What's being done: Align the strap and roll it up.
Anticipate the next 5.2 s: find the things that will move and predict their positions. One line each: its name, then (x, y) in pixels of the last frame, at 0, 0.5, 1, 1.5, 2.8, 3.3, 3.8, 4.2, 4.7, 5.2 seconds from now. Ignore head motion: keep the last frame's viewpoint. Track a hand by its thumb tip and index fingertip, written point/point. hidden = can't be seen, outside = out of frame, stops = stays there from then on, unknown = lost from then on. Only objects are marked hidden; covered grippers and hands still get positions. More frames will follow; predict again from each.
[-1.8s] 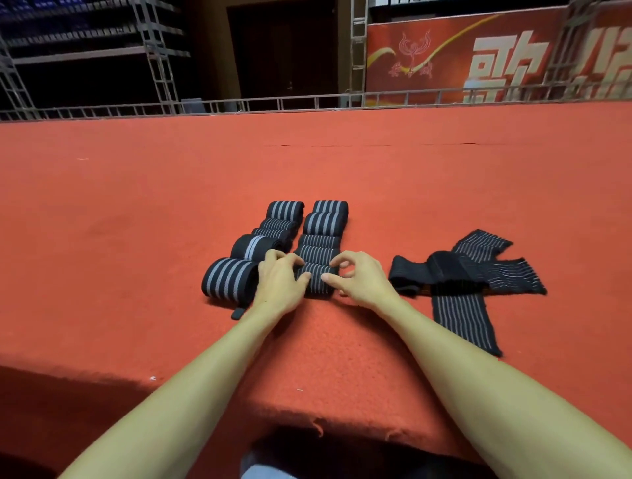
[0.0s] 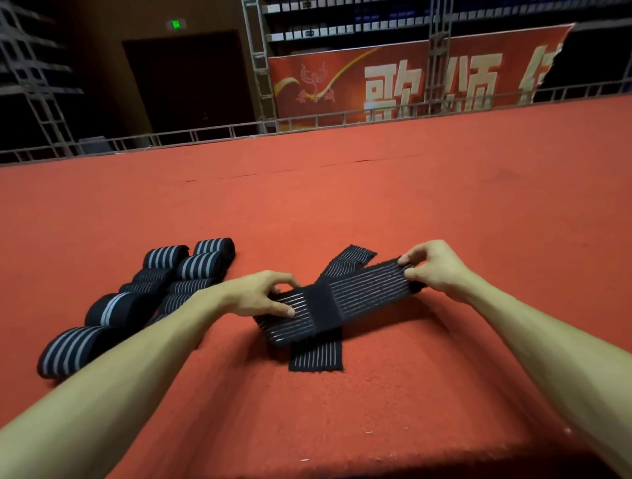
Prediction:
black pinstriped strap with logo: (334, 301) (353, 307) (341, 352) (314, 356) (361, 252) (435, 264) (433, 315) (427, 338) (426, 344) (426, 335)
black pinstriped strap: (319, 351) (319, 351) (319, 351) (319, 351) (319, 351) (319, 351) (319, 351) (331, 303) (329, 309) (321, 315)
right hand: (408, 275)/(400, 268) (457, 271)/(447, 261) (414, 288)/(408, 279) (340, 259)/(336, 234) (389, 150)/(400, 116) (446, 164)/(453, 119) (447, 249)/(449, 219) (438, 286)/(440, 259) (436, 291)/(435, 266) (434, 289)/(434, 262)

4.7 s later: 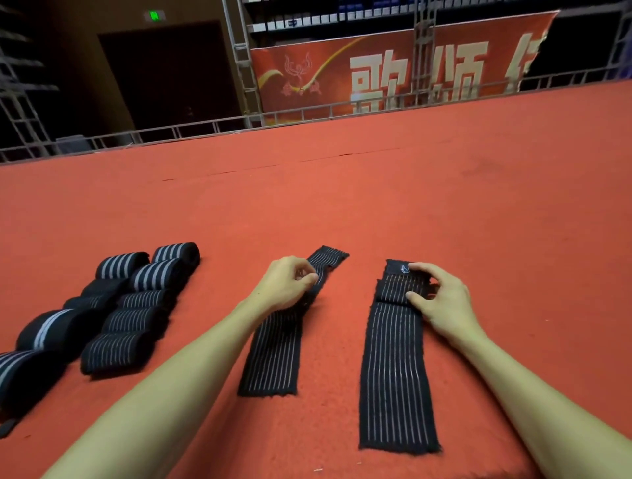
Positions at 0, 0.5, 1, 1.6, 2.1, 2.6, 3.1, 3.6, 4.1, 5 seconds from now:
black pinstriped strap with logo: (395, 354) (395, 345) (394, 342) (394, 346) (396, 310) (367, 296) (349, 291) (332, 248) (337, 185) (308, 228)
black pinstriped strap: (286, 321) (314, 290) (322, 282) (331, 268) (241, 325) hidden hidden hidden hidden hidden
left hand: (312, 277)/(312, 280) (327, 253)/(332, 247) (331, 252)/(329, 249) (333, 248)/(333, 242) (317, 216)/(318, 203) (283, 153)/(271, 134) (255, 132)/(239, 86) (247, 40)/outside (248, 15)/outside (244, 32)/outside
right hand: (406, 296)/(405, 268) (405, 293)/(403, 264) (405, 292)/(406, 264) (405, 291)/(407, 262) (400, 213)/(395, 192) (325, 166)/(310, 159) (318, 115)/(300, 117) (323, 27)/(312, 40) (334, 0)/outside (326, 7)/outside

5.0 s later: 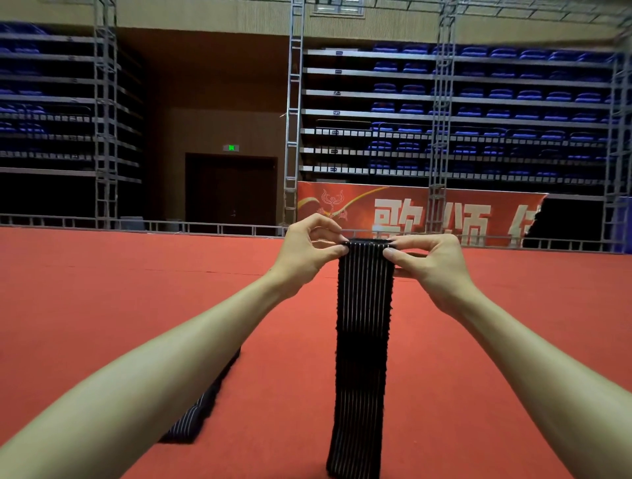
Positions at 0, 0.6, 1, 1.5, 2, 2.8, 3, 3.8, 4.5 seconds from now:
black pinstriped strap with logo: (361, 351) (361, 351) (365, 357) (364, 357) (356, 348) (362, 334) (355, 337) (326, 461) (328, 462)
left hand: (345, 252)/(340, 235) (346, 247)/(348, 237) (352, 256)/(352, 244) (347, 256)/(345, 251) (342, 239)/(340, 238) (358, 344)/(362, 275) (343, 390)/(349, 321) (270, 477)/(286, 448) outside/(263, 468)
right hand: (384, 252)/(385, 250) (380, 256)/(387, 258) (381, 256)/(392, 261) (377, 260)/(403, 261) (360, 260)/(373, 248) (366, 243)/(374, 218) (373, 253)/(381, 229) (394, 439)/(404, 409) (394, 440)/(404, 410)

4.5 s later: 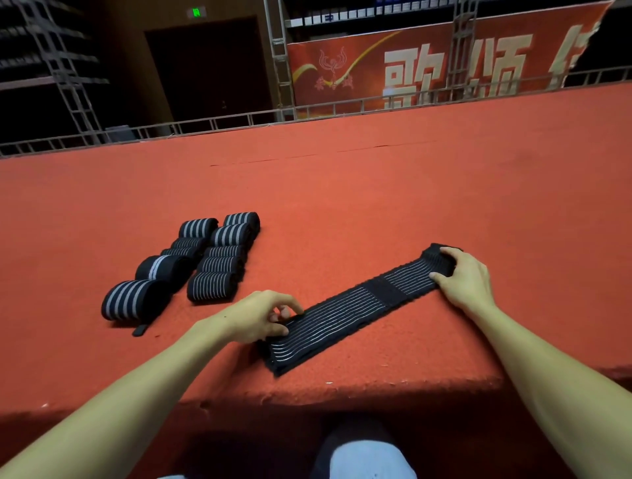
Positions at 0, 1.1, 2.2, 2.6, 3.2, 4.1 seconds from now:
black pinstriped strap with logo: (365, 301) (350, 273) (348, 292) (347, 287) (346, 284) (346, 279)
left hand: (286, 329)/(303, 312) (326, 352)/(345, 309) (333, 240)/(334, 236) (333, 235)/(336, 235) (336, 238)/(334, 231) (339, 231)/(344, 236)
right hand: (429, 276)/(439, 251) (373, 211)/(361, 184) (354, 241)/(349, 231) stops

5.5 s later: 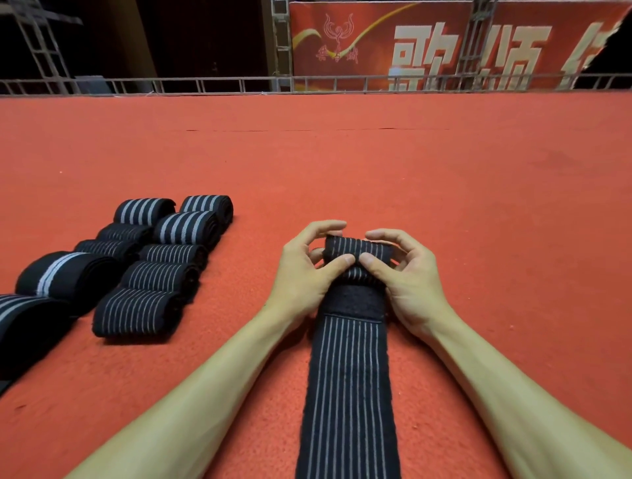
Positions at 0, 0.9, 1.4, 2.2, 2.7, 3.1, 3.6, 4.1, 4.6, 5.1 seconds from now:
black pinstriped strap with logo: (353, 316) (357, 315) (358, 314) (360, 300) (358, 289) (362, 287) (359, 286) (356, 276) (352, 265) (352, 263)
left hand: (350, 258)/(349, 228) (341, 246)/(343, 247) (347, 263)/(345, 242) (352, 269)/(350, 242) (348, 263)/(350, 242) (352, 258)/(348, 246) (348, 260)/(350, 246) (353, 275)/(349, 242) (351, 270)/(341, 243) (351, 273)/(340, 249)
right hand: (358, 258)/(366, 238) (360, 252)/(364, 235) (356, 254)/(364, 240) (356, 254)/(366, 243) (356, 255)/(363, 238) (358, 269)/(373, 243) (354, 283)/(355, 245) (350, 264)/(362, 244) (353, 265)/(364, 238) (350, 270)/(366, 239)

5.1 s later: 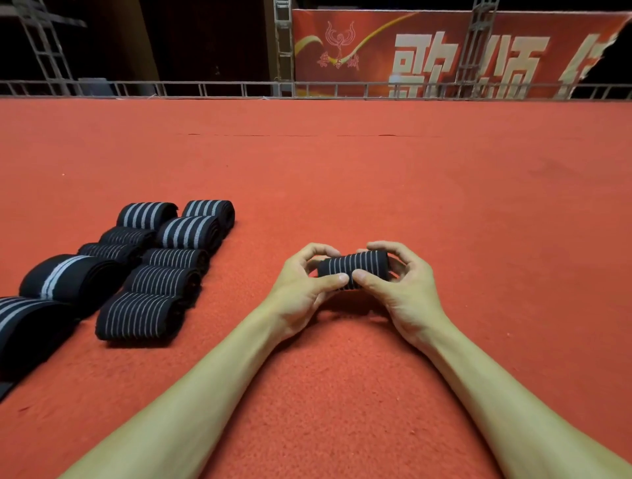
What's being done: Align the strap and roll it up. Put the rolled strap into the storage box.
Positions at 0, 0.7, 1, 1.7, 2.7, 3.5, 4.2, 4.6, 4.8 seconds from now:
rolled black pinstriped strap: (138, 318) (138, 318) (138, 318) (138, 318) (145, 326) (418, 439) hidden outside outside
black pinstriped strap with logo: (353, 270) (357, 274) (356, 275) (332, 305) (321, 321) (556, 391) hidden outside outside
left hand: (351, 280)/(340, 256) (358, 291)/(335, 274) (357, 295)/(335, 278) (202, 310)/(211, 276) (174, 343)/(175, 299) (449, 428)/(436, 379) outside outside outside
right hand: (350, 276)/(366, 246) (344, 291)/(355, 246) (345, 291)/(355, 248) (316, 317)/(330, 278) (302, 338)/(321, 293) (516, 408)/(553, 346) unknown

